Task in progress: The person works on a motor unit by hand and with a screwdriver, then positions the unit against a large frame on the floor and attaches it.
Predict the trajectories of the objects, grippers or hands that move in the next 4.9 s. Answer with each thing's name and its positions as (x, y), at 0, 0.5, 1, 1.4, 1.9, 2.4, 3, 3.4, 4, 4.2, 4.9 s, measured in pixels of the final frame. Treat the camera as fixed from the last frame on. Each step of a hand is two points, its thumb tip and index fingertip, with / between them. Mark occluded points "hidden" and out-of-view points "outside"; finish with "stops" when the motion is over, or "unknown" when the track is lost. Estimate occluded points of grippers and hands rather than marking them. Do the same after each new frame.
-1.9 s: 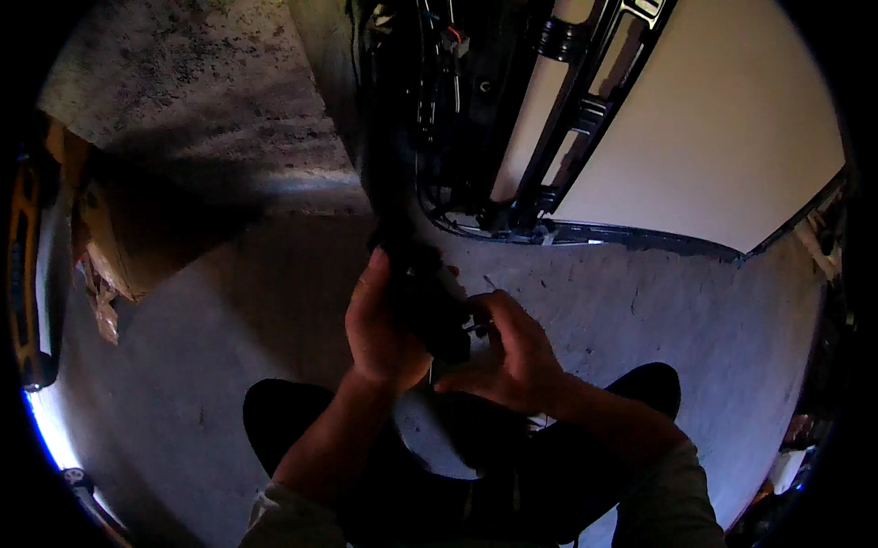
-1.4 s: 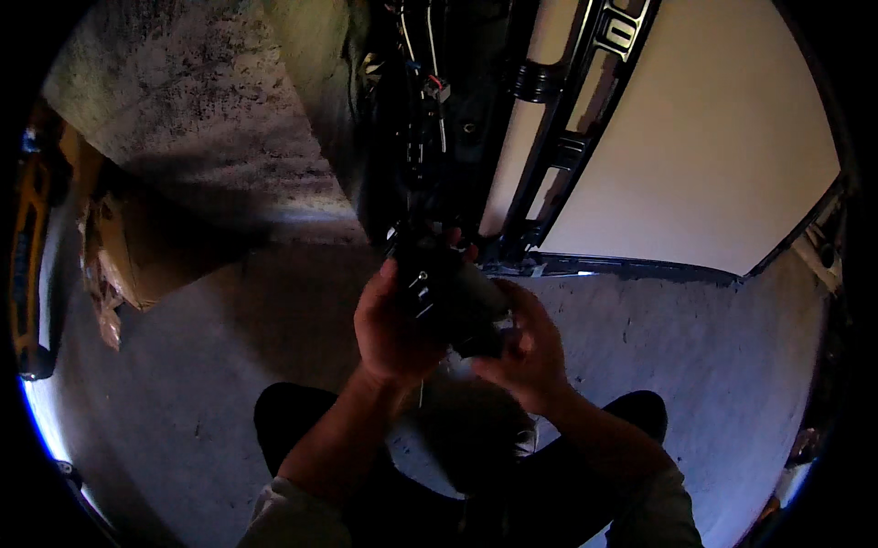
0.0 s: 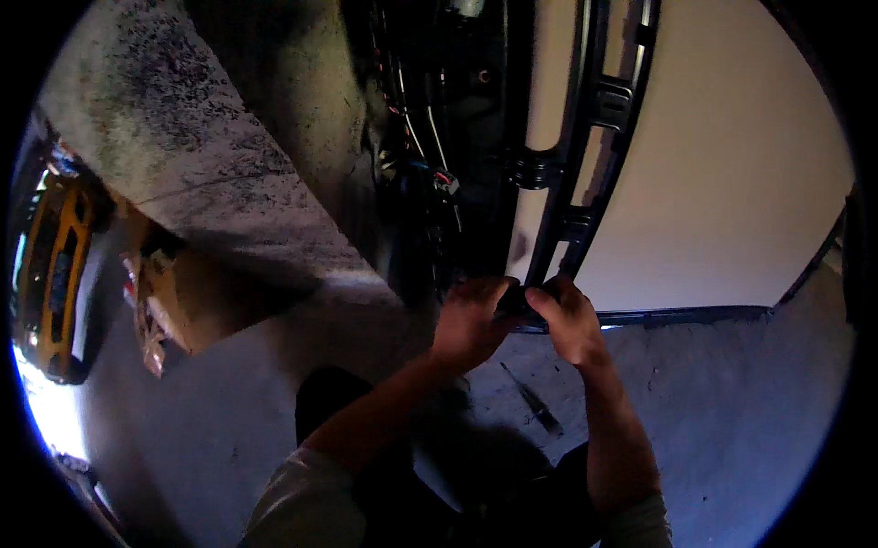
black motor unit with silver cylinder: (513, 299) (467, 257) (434, 263) (447, 248) (409, 269) (408, 270) (427, 226) (426, 226) (436, 220) stops
L-shaped metal key screwdriver: hidden hidden (474, 277) (480, 266) (438, 306) (437, 302) (448, 262) (457, 272) (462, 267) stops
left hand: (514, 315)/(509, 275) (461, 264)/(454, 248) (414, 238)/(425, 240) (425, 247)/(416, 224) (417, 273)/(414, 234) (410, 272)/(397, 235) (425, 246)/(406, 210) (426, 245)/(406, 205) (431, 241)/(413, 201) (436, 241)/(417, 203) (438, 247)/(417, 204)
right hand: (530, 294)/(546, 289) (448, 286)/(495, 248) (440, 290)/(469, 257) (446, 273)/(467, 250) (439, 290)/(442, 273) (433, 286)/(440, 266) (442, 260)/(466, 223) (438, 270)/(469, 241) (439, 260)/(467, 241) stops

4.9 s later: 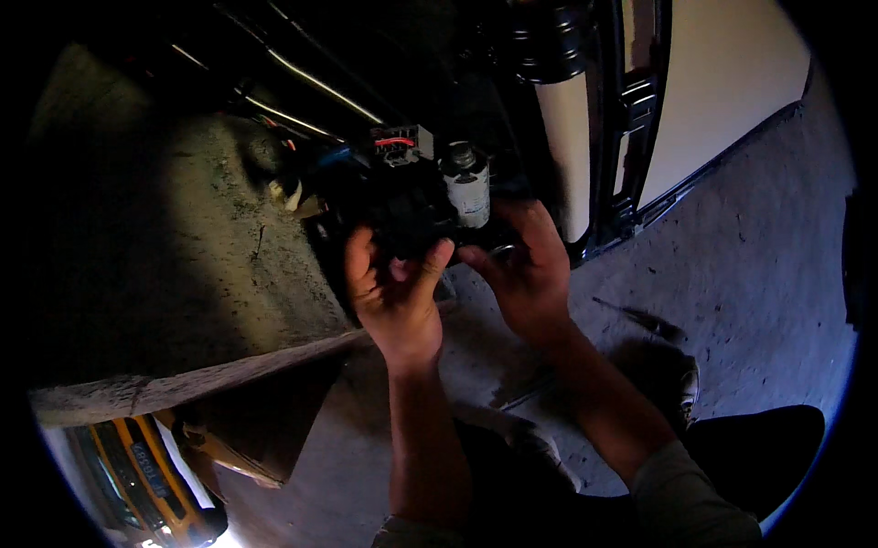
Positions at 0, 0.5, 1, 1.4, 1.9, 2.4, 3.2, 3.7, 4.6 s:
black motor unit with silver cylinder: (428, 205) (414, 205) (403, 212) (398, 206) (408, 196) (409, 209) (413, 214) (422, 202) (412, 192)
L-shaped metal key screwdriver: (502, 249) (491, 246) (386, 140) (396, 154) (387, 116) (437, 238) (459, 231) (485, 257) (482, 245)
left hand: (446, 249)/(376, 207) (436, 243)/(373, 207) (444, 243)/(376, 208) (457, 237)/(388, 201) (458, 238)/(386, 201) (455, 235)/(389, 198) (456, 232)/(395, 195) (438, 236)/(355, 201) (422, 232)/(357, 197)
right hand: (464, 255)/(487, 208) (463, 253)/(483, 207) (393, 145)/(398, 118) (392, 135)/(397, 111) (375, 134)/(382, 123) (435, 240)/(375, 145) (436, 227)/(383, 174) (451, 268)/(488, 207) (451, 259)/(478, 194)

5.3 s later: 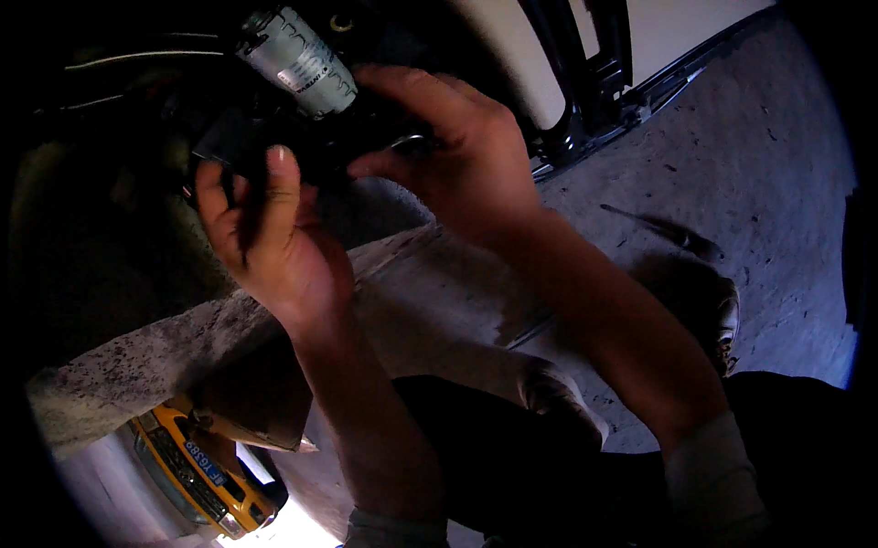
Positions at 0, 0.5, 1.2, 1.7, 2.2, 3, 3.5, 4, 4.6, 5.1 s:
black motor unit with silver cylinder: (281, 107) (280, 105) (280, 97) (281, 104) (278, 97) (283, 104) (298, 99) (288, 103) (274, 129) (312, 129)
L-shaped metal key screwdriver: (407, 140) (409, 132) (398, 119) (427, 130) (423, 137) (393, 146) (404, 145) (405, 146) (427, 151) (310, 67)
left hand: (267, 151)/(233, 131) (259, 148)/(241, 125) (296, 118)/(259, 103) (294, 121)/(267, 105) (297, 123)/(251, 100) (277, 99)/(251, 92) (307, 92)/(230, 92) (336, 110)/(269, 88) (345, 166)/(292, 148) (381, 162)/(349, 133)
right hand: (366, 165)/(367, 77) (364, 163)/(365, 78) (362, 150)/(367, 76) (369, 165)/(391, 85) (357, 154)/(399, 146) (380, 167)/(393, 108) (380, 164)/(400, 107) (379, 162)/(408, 93) (379, 177)/(429, 117) (300, 71)/(292, 2)

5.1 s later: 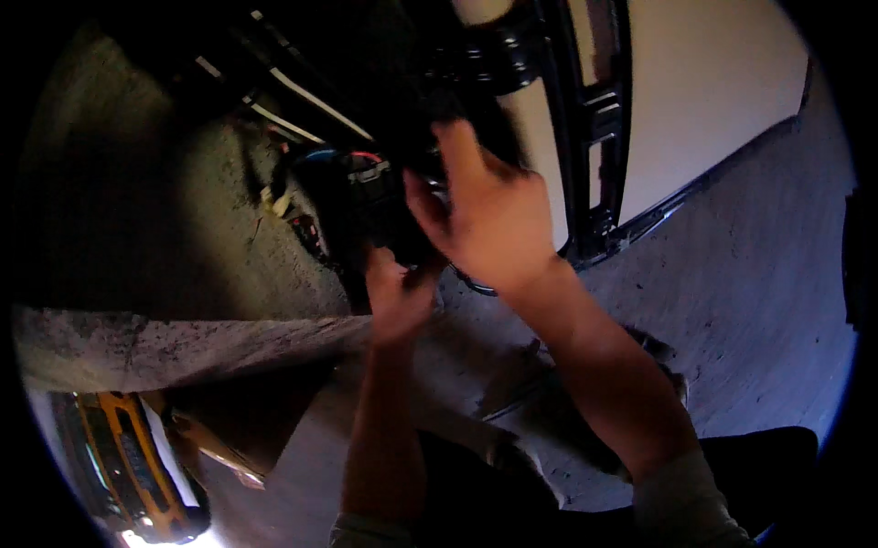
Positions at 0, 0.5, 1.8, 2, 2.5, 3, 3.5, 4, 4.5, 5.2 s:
black motor unit with silver cylinder: (391, 212) (427, 211) (413, 193) (428, 205) (450, 205) (465, 170) (479, 196) (469, 222) (471, 223) (476, 236)
L-shaped metal key screwdriver: (436, 184) (471, 192) (438, 212) (519, 246) (518, 241) (522, 209) (508, 176) hidden hidden hidden
left hand: (437, 254)/(419, 225) (463, 250)/(419, 200) (418, 253)/(409, 242) (440, 245)/(425, 223) (462, 231)/(437, 203) (472, 226)/(437, 190) (492, 214)/(453, 214) (498, 220)/(462, 212) (490, 225)/(449, 220) (494, 230)/(450, 217)
right hand: (424, 180)/(441, 133) (439, 181)/(468, 160) (409, 245)/(466, 183) (461, 253)/(495, 200) (481, 230)/(485, 214) (492, 218)/(507, 204) (506, 207)/(478, 162) (481, 213)/(408, 189) (493, 207)/(424, 173) (485, 214)/(428, 207)

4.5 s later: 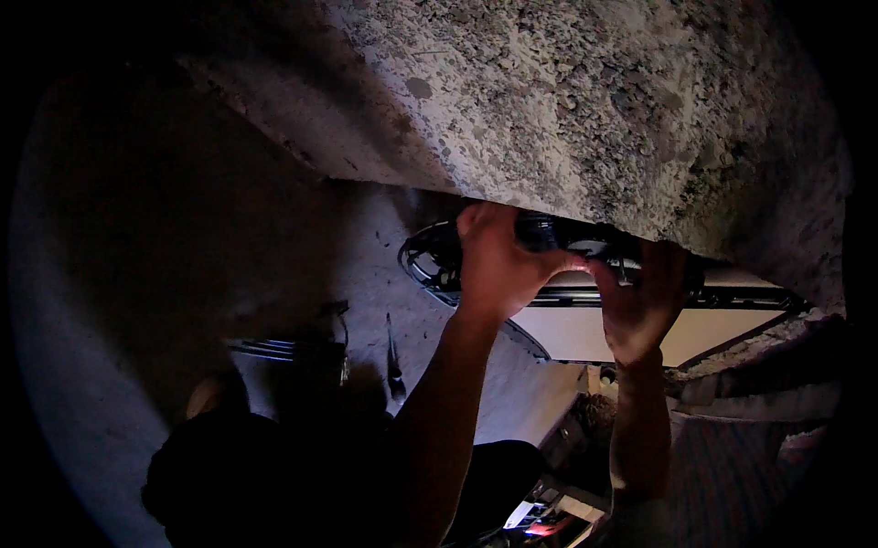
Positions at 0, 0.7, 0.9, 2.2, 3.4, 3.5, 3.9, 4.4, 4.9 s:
black motor unit with silver cylinder: (562, 240) (555, 249) (553, 251) (601, 231) (598, 228) (603, 221) (556, 193) (567, 192) (616, 193)
L-shaped metal key screwdriver: hidden hidden hidden (625, 268) (631, 249) (627, 254) (455, 296) (325, 303) (384, 284)
left hand: (579, 266)/(542, 204) (572, 269)/(542, 202) (571, 271)/(542, 201) (602, 264)/(585, 205) (596, 212)/(573, 169) (598, 207)/(578, 157) (612, 183)/(585, 134) (617, 191)/(590, 131) (614, 215)/(597, 161)
right hand: (594, 266)/(637, 226) (601, 270)/(627, 241) (601, 273)/(630, 244) (613, 259)/(649, 220) (631, 241)/(620, 234) (628, 249)/(615, 243) (443, 290)/(464, 281) (316, 314)/(326, 302) (375, 288)/(382, 281)

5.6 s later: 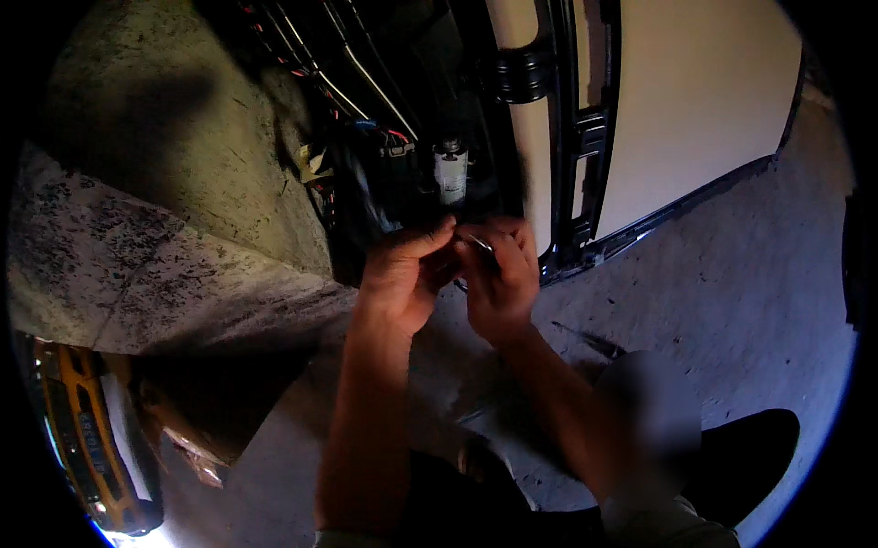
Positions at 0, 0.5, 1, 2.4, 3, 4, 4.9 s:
L-shaped metal key screwdriver: (480, 244) (580, 310) (486, 285) (468, 256) (442, 232) (436, 230) (433, 231)
left hand: (439, 222)/(445, 216) (449, 219)/(454, 214) (441, 216)/(449, 212) (424, 217)/(439, 213) (405, 211)/(435, 211) (385, 195)/(430, 208) (395, 186)/(434, 209)
right hand: (464, 245)/(464, 229) (562, 310)/(546, 289) (497, 321)/(496, 289) (476, 289)/(476, 252) (433, 276)/(451, 230) (425, 275)/(444, 235) (421, 277)/(441, 237)

